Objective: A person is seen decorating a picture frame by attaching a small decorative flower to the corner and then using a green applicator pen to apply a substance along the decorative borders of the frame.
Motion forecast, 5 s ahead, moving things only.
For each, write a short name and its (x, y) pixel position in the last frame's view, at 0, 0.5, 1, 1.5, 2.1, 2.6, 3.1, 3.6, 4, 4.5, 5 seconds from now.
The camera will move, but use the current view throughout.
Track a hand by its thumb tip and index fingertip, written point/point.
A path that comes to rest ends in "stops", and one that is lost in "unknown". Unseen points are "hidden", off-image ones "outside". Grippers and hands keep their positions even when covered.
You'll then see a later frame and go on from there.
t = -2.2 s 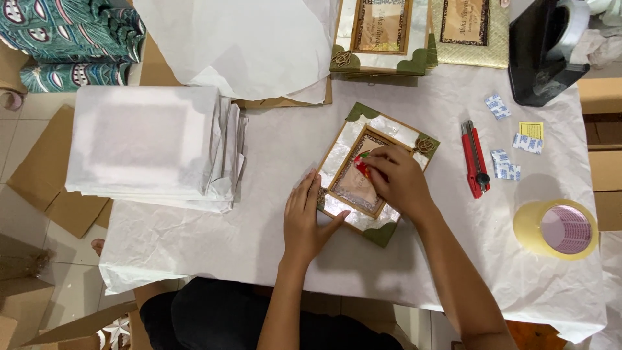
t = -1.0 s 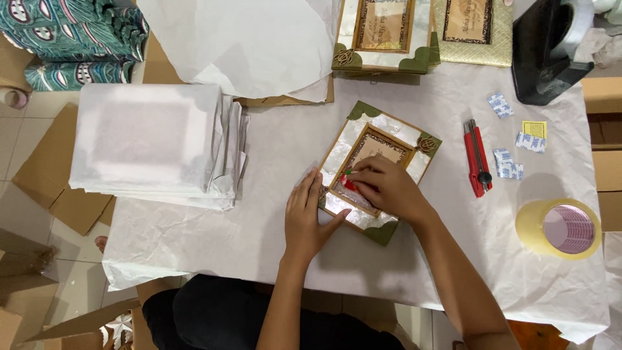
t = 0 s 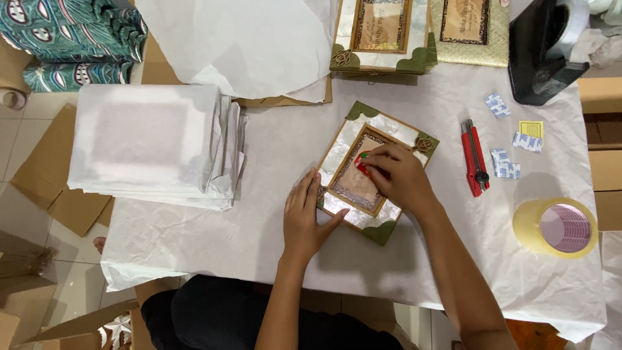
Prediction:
white picture frame with green corners: (372, 173) (374, 174) (373, 173) (372, 173) (364, 169) (362, 169) stops
small red patterned cloth: (363, 163) (350, 185) (378, 152) (375, 154) (354, 189) (351, 190) (369, 162) (373, 155) (350, 169) (336, 185) (370, 156)
left hand: (348, 210)/(320, 174) (348, 210)/(320, 173) (348, 210)/(320, 174) (348, 209)/(320, 174) (336, 200)/(313, 175) (326, 197)/(311, 173) stops
right hand: (369, 167)/(364, 164) (350, 192)/(345, 186) (383, 157)/(378, 153) (381, 160)/(377, 157) (358, 197)/(354, 193) (356, 197)/(351, 194) (377, 168)/(372, 166) (377, 161)/(372, 158) (352, 180)/(351, 177) (343, 195)/(337, 192) (376, 163)/(372, 158)

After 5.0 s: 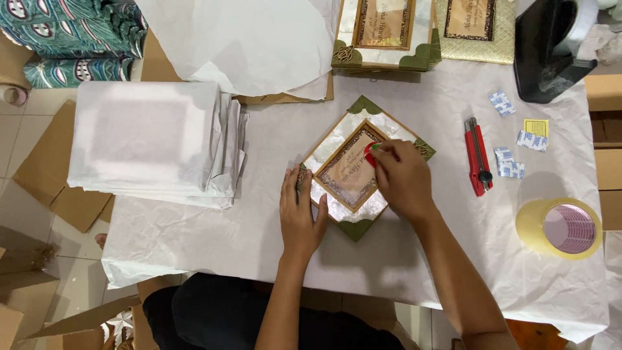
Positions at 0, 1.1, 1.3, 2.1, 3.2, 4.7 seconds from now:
small red patterned cloth: (371, 154) (358, 156) (367, 146) (348, 154) (340, 167) (346, 154)
right hand: (377, 162)/(373, 156) (365, 168)/(354, 159) (375, 158)/(366, 146) (355, 178)/(336, 166) (323, 217)/(324, 179) (332, 193)/(335, 164)

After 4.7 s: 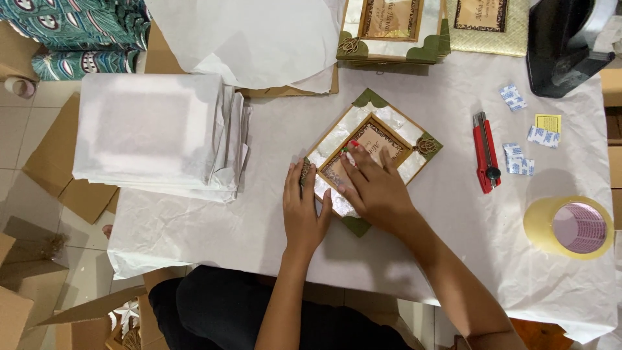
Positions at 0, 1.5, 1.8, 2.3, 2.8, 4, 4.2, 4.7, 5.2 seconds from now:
small red patterned cloth: (351, 148) (374, 139) (356, 153) (338, 166) (357, 156) (346, 181) (343, 188) (361, 175) (386, 149)
right hand: (336, 188)/(340, 159) (361, 161)/(366, 143) (345, 177)/(348, 157) (332, 199)/(328, 178) (345, 177)/(351, 162) (354, 193)/(346, 185) (353, 197)/(345, 191) (370, 182)/(365, 178) (397, 155)/(388, 151)

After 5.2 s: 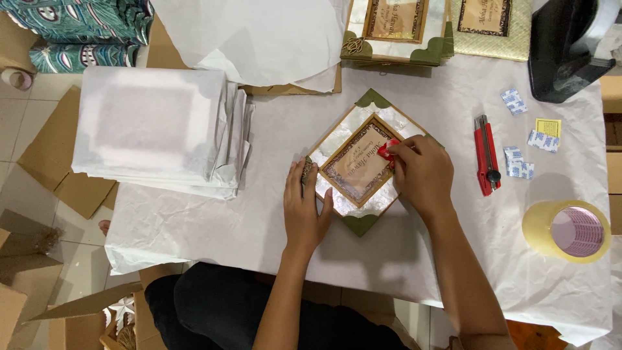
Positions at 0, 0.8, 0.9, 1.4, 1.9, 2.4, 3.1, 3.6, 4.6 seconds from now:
small red patterned cloth: (388, 150) (351, 189) (351, 189) (369, 167) (384, 152) (345, 183) (363, 169) (377, 157) (380, 153)
right hand: (399, 156)/(390, 152) (357, 198)/(353, 191) (358, 199)/(354, 193) (378, 174)/(375, 171) (387, 157)/(388, 152) (348, 193)/(347, 188) (370, 176)/(367, 171) (387, 163)/(379, 162) (385, 157)/(387, 149)

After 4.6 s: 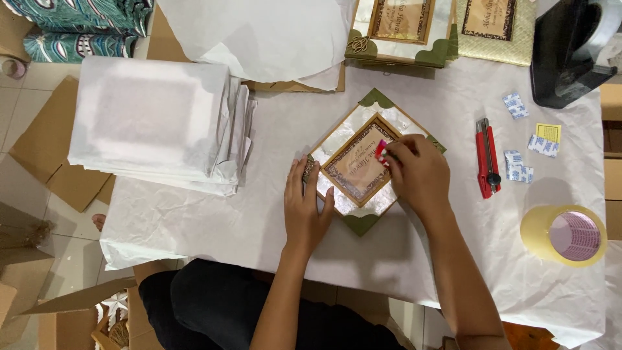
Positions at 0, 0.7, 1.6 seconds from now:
small red patterned cloth: (382, 153) (347, 183) (364, 170)
right hand: (388, 157)/(390, 149) (354, 187)/(352, 187) (370, 173)/(366, 172)

